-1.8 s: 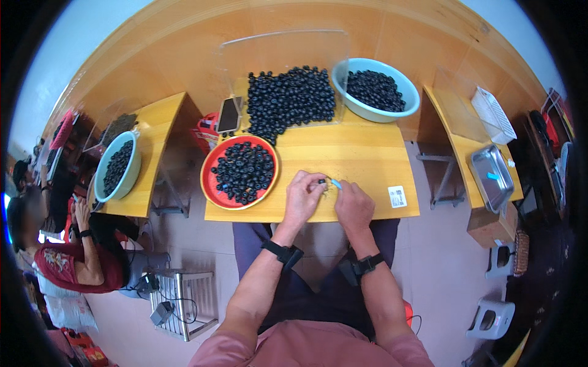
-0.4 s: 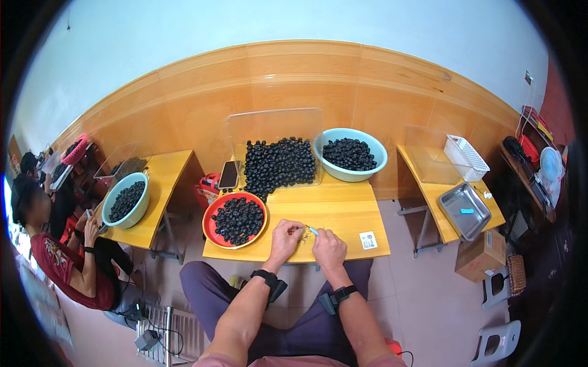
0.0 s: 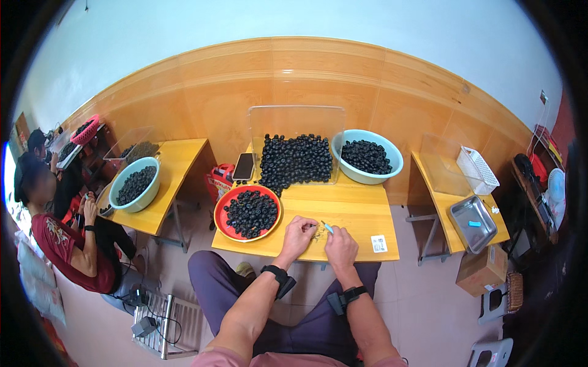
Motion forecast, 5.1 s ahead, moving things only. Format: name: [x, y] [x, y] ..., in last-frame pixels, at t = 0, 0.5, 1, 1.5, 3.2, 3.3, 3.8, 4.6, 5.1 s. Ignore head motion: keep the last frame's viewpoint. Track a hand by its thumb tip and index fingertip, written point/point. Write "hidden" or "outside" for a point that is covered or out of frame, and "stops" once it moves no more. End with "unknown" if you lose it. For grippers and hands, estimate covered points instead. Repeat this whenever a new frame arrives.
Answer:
red floral tray: [248, 213] [248, 213] [248, 213] [252, 213] [403, 159] [401, 154] [392, 146] [393, 137] [388, 182]
light blue craft knife: [329, 228] [359, 219] [357, 223] [361, 230] stops
batch of dark round fruits: [251, 213] [251, 213] [251, 213] [255, 215] [396, 156] [391, 152] [379, 150] hidden hidden
left hand: [315, 228]/[315, 224] [320, 227]/[320, 223] [263, 211]/[262, 201] [223, 216]/[218, 212] [274, 237]/[274, 234] [274, 235]/[275, 233] [275, 235]/[276, 233] [270, 237]/[271, 235] [277, 233]/[277, 230]
right hand: [330, 235]/[332, 231] [363, 229]/[364, 219] [363, 229]/[366, 218] [302, 240]/[307, 227] [420, 160]/[421, 155] [417, 154]/[418, 145] [402, 149]/[407, 149] [407, 147]/[413, 138] [413, 198]/[412, 192]

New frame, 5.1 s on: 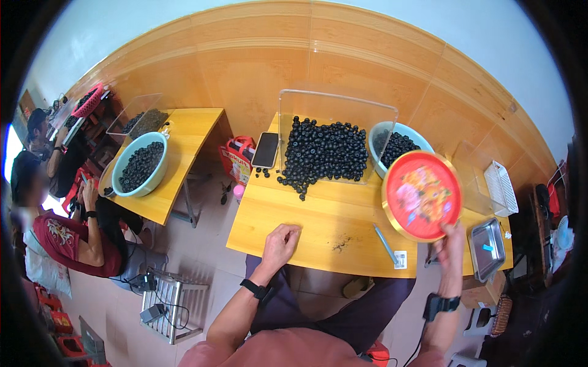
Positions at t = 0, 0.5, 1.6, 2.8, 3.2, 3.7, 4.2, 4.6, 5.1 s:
red floral tray: [423, 196] [303, 243] [287, 246] [275, 232] [267, 229] [276, 224] [281, 205] stops
handful of dark round fruits: hidden [315, 186] [315, 186] [321, 192] [327, 188] [346, 192] stops
left hand: [297, 233]/[297, 229] [262, 201]/[258, 192] [274, 207]/[270, 191] [305, 189]/[301, 184] [262, 204]/[261, 189] [247, 205]/[252, 200] [258, 200]/[250, 183] [255, 211]/[242, 202] [260, 211]/[250, 202]
right hand: [444, 221]/[443, 213] [327, 259]/[325, 254] [304, 277]/[295, 273] [318, 221]/[325, 197] [302, 207]/[293, 194] [326, 203]/[325, 189] [382, 247]/[390, 234] stops

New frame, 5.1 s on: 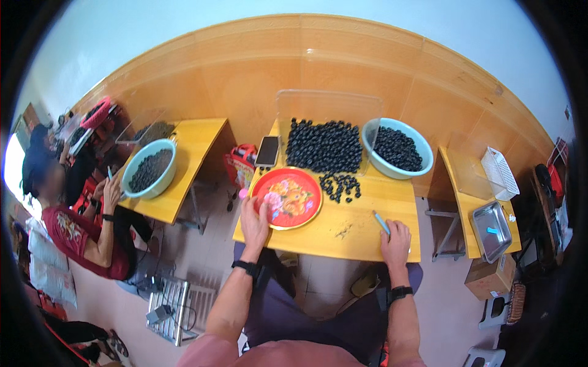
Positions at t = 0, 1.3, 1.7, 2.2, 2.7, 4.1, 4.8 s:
light blue craft knife: [384, 225] [378, 222] [378, 224] [378, 224] [377, 224] [371, 220] [360, 222]
small dark round fruit: [348, 200] [348, 200] [348, 200] [349, 199] [331, 218] [337, 219] [336, 221]
left hand: [265, 204]/[255, 197] [249, 201]/[245, 194] [338, 201]/[341, 194] [346, 202]/[346, 197] [327, 221]/[330, 215] [337, 223]/[337, 216] [337, 224]/[338, 221]
right hand: [383, 234]/[390, 222] [378, 229]/[380, 219] [377, 232]/[381, 221] [379, 231]/[382, 221] [376, 231]/[380, 221] [372, 228]/[373, 217] [365, 231]/[365, 219]

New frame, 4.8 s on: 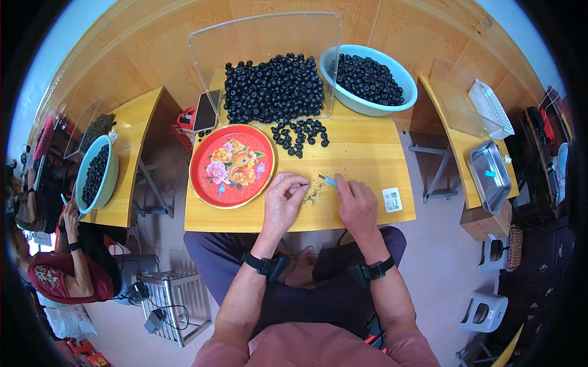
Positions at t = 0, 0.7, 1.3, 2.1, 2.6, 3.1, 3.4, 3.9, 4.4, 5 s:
light blue craft knife: [334, 183] [322, 193] [322, 193] [325, 185] [326, 185] [327, 184] [327, 185] [327, 187] [328, 183] [321, 193]
small dark round fruit: [302, 185] [308, 186] [308, 187] [305, 186] [253, 163] [253, 153] stops
small dark round fruit: hidden hidden hidden hidden hidden hidden hidden [298, 171] [295, 182] [308, 187]
left hand: [305, 188]/[306, 183] [309, 192]/[304, 177] [310, 193]/[305, 179] [306, 192]/[306, 184] [255, 167]/[256, 157] [299, 161]/[295, 158] [300, 167]/[297, 159] [295, 173]/[297, 168] [301, 184]/[302, 176] [310, 193]/[308, 176]
right hand: [342, 191]/[340, 176] [332, 200]/[329, 186] [331, 200]/[329, 186] [335, 193]/[333, 185] [338, 192]/[336, 185] [336, 192]/[335, 186] [337, 192]/[335, 185] [338, 193]/[336, 188] [337, 191]/[336, 183] [332, 199]/[331, 190]

